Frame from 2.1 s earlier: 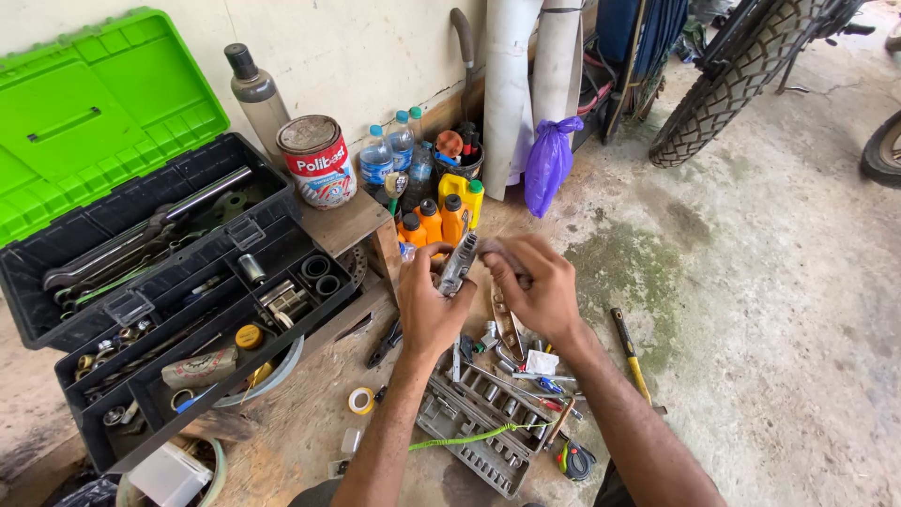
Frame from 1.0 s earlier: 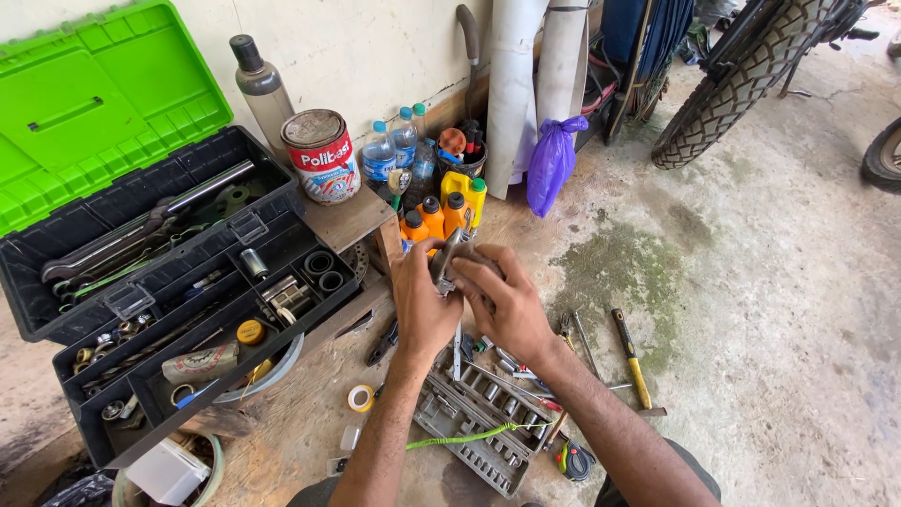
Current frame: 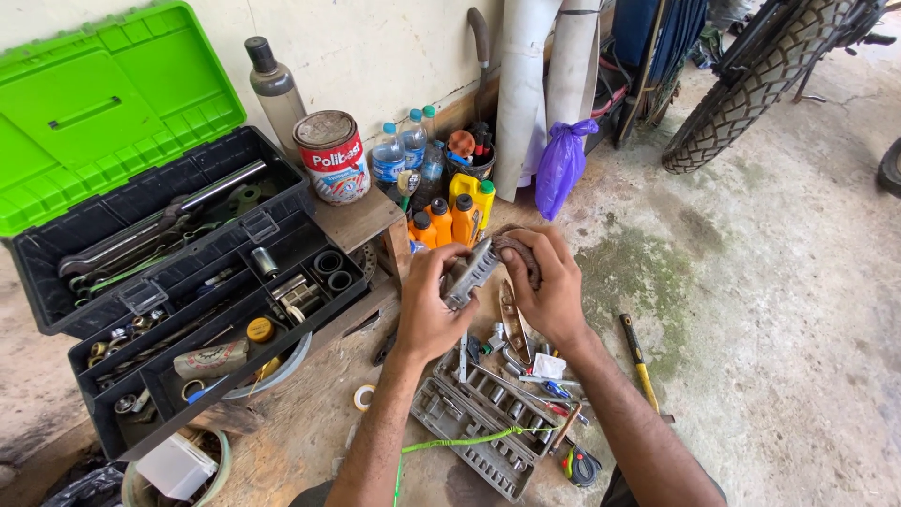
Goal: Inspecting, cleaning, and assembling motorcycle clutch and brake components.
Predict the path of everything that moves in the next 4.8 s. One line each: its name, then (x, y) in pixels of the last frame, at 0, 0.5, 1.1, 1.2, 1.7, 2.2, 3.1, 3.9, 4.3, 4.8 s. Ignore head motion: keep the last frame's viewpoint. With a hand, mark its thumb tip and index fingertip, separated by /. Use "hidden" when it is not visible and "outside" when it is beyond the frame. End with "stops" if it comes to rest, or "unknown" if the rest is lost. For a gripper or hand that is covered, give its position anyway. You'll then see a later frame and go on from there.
round metal variator pulley: (472, 273) (480, 282) (466, 279) (467, 281) (451, 271) (429, 263) (420, 266) (429, 254) (434, 254) (426, 253)
brown cleaning rag: (517, 256) (520, 248) (534, 244) (521, 249) (516, 254) (482, 274) (469, 275) (452, 276) (451, 283) (455, 288)
left hand: (473, 294)/(462, 250) (479, 301)/(473, 261) (464, 298)/(454, 257) (465, 299)/(455, 258) (448, 288)/(442, 257) (415, 261)/(423, 248) (387, 255)/(411, 242) (392, 254)/(420, 236) (400, 251)/(420, 243) (417, 254)/(413, 245)
right hand: (507, 250)/(512, 235) (515, 244)/(516, 229) (529, 237)/(525, 220) (505, 250)/(500, 231) (501, 252)/(505, 235) (474, 271)/(482, 262) (462, 279)/(468, 267) (451, 293)/(450, 271) stops

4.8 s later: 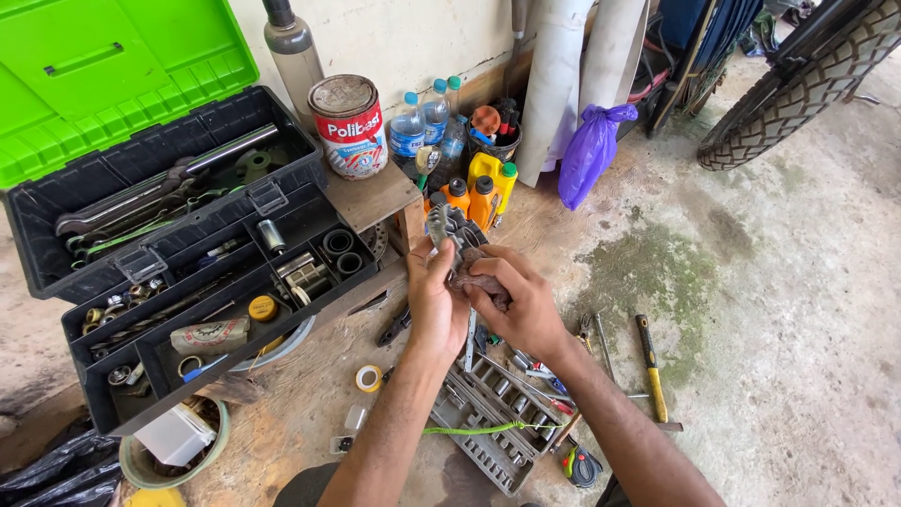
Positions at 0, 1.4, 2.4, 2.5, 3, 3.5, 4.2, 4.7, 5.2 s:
round metal variator pulley: (453, 242) (475, 247) (461, 242) (458, 235) (455, 242) (443, 243) (450, 240) (462, 258) (457, 259)
brown cleaning rag: (483, 283) (511, 249) (499, 254) (493, 255) (489, 255) (466, 274) (469, 277) (535, 245) (495, 259)
left hand: (444, 244)/(439, 232) (476, 265)/(462, 237) (461, 259)/(449, 230) (460, 257)/(446, 227) (448, 255)/(438, 234) (422, 249)/(419, 235) (411, 245)/(433, 234) (405, 246)/(448, 232) (409, 252)/(441, 240)
right hand: (472, 291)/(475, 267) (510, 235)/(509, 226) (490, 253)/(496, 223) (472, 266)/(486, 226) (473, 270)/(481, 230) (457, 294)/(454, 272) (469, 298)/(459, 279) (515, 245)/(534, 221) (489, 274)/(487, 242)

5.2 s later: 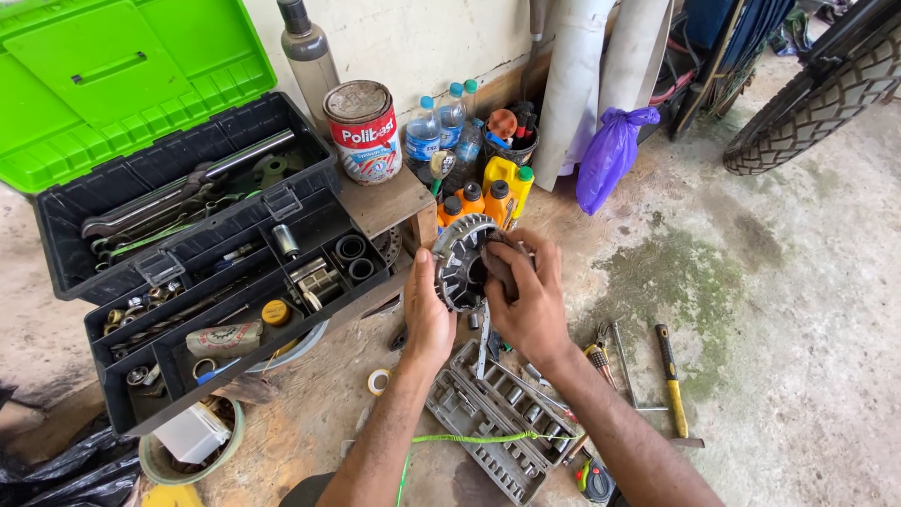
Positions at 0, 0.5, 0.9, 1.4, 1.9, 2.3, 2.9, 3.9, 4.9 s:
round metal variator pulley: (466, 262) (447, 251) (451, 252) (466, 256) (459, 257) (454, 258) (449, 259) (441, 274) (459, 277)
brown cleaning rag: (504, 263) (477, 290) (466, 288) (477, 269) (476, 275) (467, 279) (479, 299) (480, 280) (491, 291)
left hand: (417, 254)/(451, 243) (392, 254)/(422, 238) (400, 251)/(432, 235) (427, 248)/(458, 239) (416, 250)/(449, 244) (421, 254)/(445, 255) (471, 286)/(447, 244) (427, 281)/(463, 270) (480, 320)/(453, 230)
right hand: (497, 279)/(496, 246) (472, 298)/(470, 270) (464, 310)/(455, 284) (477, 281)/(473, 254) (481, 282)/(475, 263) (471, 289)/(466, 255) (475, 275)/(451, 263) (477, 284)/(472, 262) (474, 296)/(481, 278)

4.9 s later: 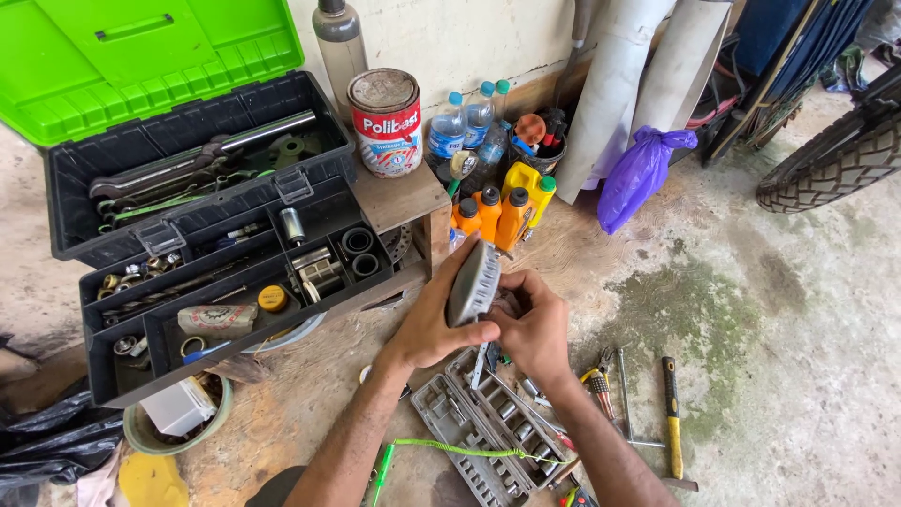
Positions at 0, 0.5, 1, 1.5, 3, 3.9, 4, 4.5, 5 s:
round metal variator pulley: (476, 286) (486, 297) (480, 301) (492, 330) (477, 272) (481, 265) (479, 270) (479, 266) (468, 270)
brown cleaning rag: (507, 303) hidden hidden hidden (537, 280) (515, 286) (508, 277) (495, 291) (491, 309)
left hand: (493, 335)/(475, 235) (508, 364)/(472, 228) (507, 364)/(463, 238) (500, 377)/(501, 283) (455, 256)/(460, 253) (500, 283)/(481, 234) (506, 286)/(486, 237) (465, 257)/(463, 227) (476, 273)/(473, 242)
right hand: (488, 306)/(497, 288) (493, 313)/(485, 271) (490, 305)/(477, 275) (500, 311)/(489, 304) (535, 284)/(538, 252) (524, 295)/(519, 281) (501, 316)/(501, 283) (503, 304)/(497, 283) (481, 338)/(477, 279)

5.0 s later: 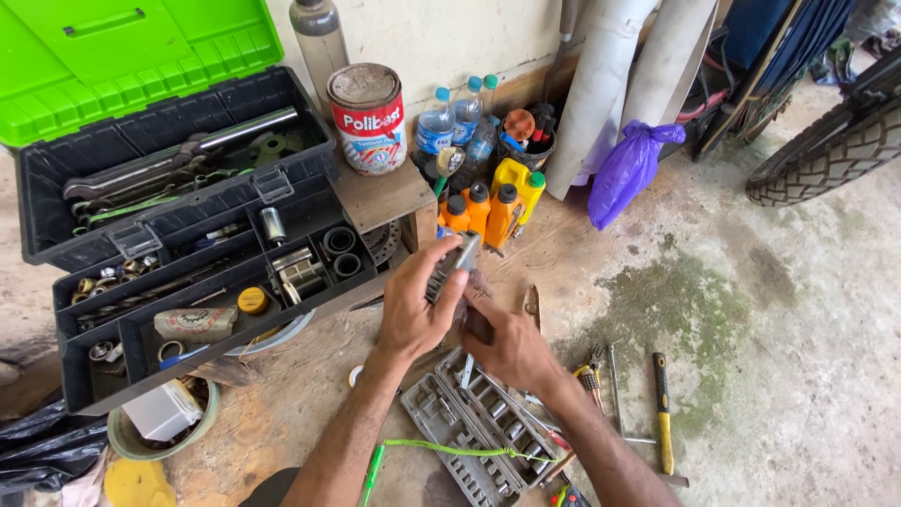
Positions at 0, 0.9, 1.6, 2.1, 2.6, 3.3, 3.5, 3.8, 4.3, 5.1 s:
round metal variator pulley: (452, 270) (464, 280) (453, 282) (450, 280) (466, 308) (494, 314) (495, 302) (476, 328) (448, 272) (438, 280)
brown cleaning rag: (477, 310) (477, 348) (482, 334) (471, 308) (492, 371) hidden hidden hidden (481, 292) (468, 305)
left hand: (459, 274)/(457, 242) (481, 291)/(467, 247) (450, 327)/(469, 243) (468, 294)/(457, 249) (435, 392)/(465, 231) (507, 390)/(478, 234) (520, 386)/(466, 224) (441, 422)/(463, 232) (458, 303)/(448, 237) (446, 301)/(431, 242)
right hand: (467, 339)/(463, 279) (468, 330)/(465, 317) (485, 323)/(454, 294) (461, 341)/(460, 311) (480, 342)/(460, 343) (484, 336)/(483, 308) (486, 319)/(497, 300) (472, 356)/(470, 322) (500, 312)/(470, 291) (483, 317)/(452, 304)

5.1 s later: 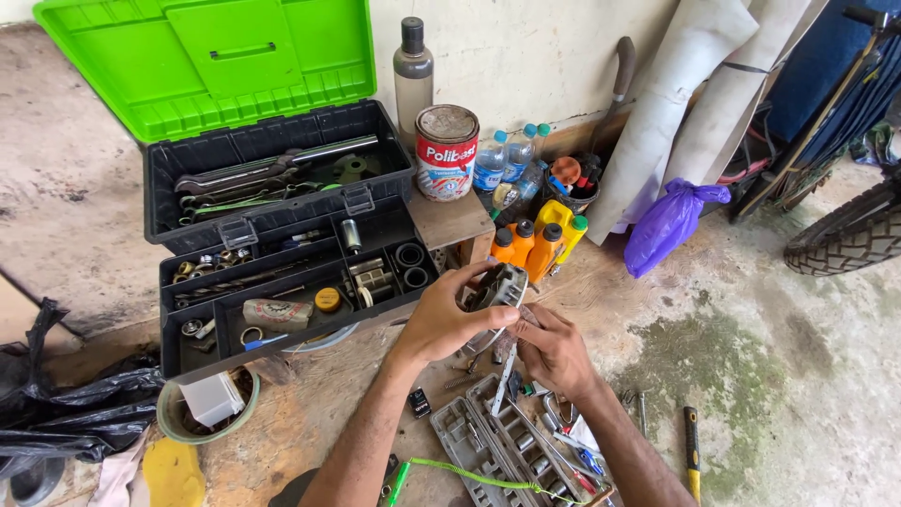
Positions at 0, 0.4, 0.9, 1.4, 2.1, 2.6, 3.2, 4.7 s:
round metal variator pulley: (497, 299) (484, 295) (420, 272) (386, 265) (369, 245) (455, 258) (551, 274) (370, 163)
brown cleaning rag: (518, 327) (496, 341) (530, 298) (472, 296) (434, 228) (437, 226) stops
left hand: (508, 318)/(490, 264) (486, 311)/(485, 262) (371, 247)/(433, 242) (340, 245)/(398, 238) (310, 230)/(379, 219) (415, 231)/(456, 229) (535, 251)/(525, 253) (355, 158)/(347, 153)
right hand: (530, 341)/(503, 324) (516, 338)/(496, 312) (528, 306)/(543, 277) (485, 295)/(486, 269) (442, 236)/(440, 205) (462, 323)/(472, 200) (552, 332)/(564, 220) (375, 208)/(357, 118)

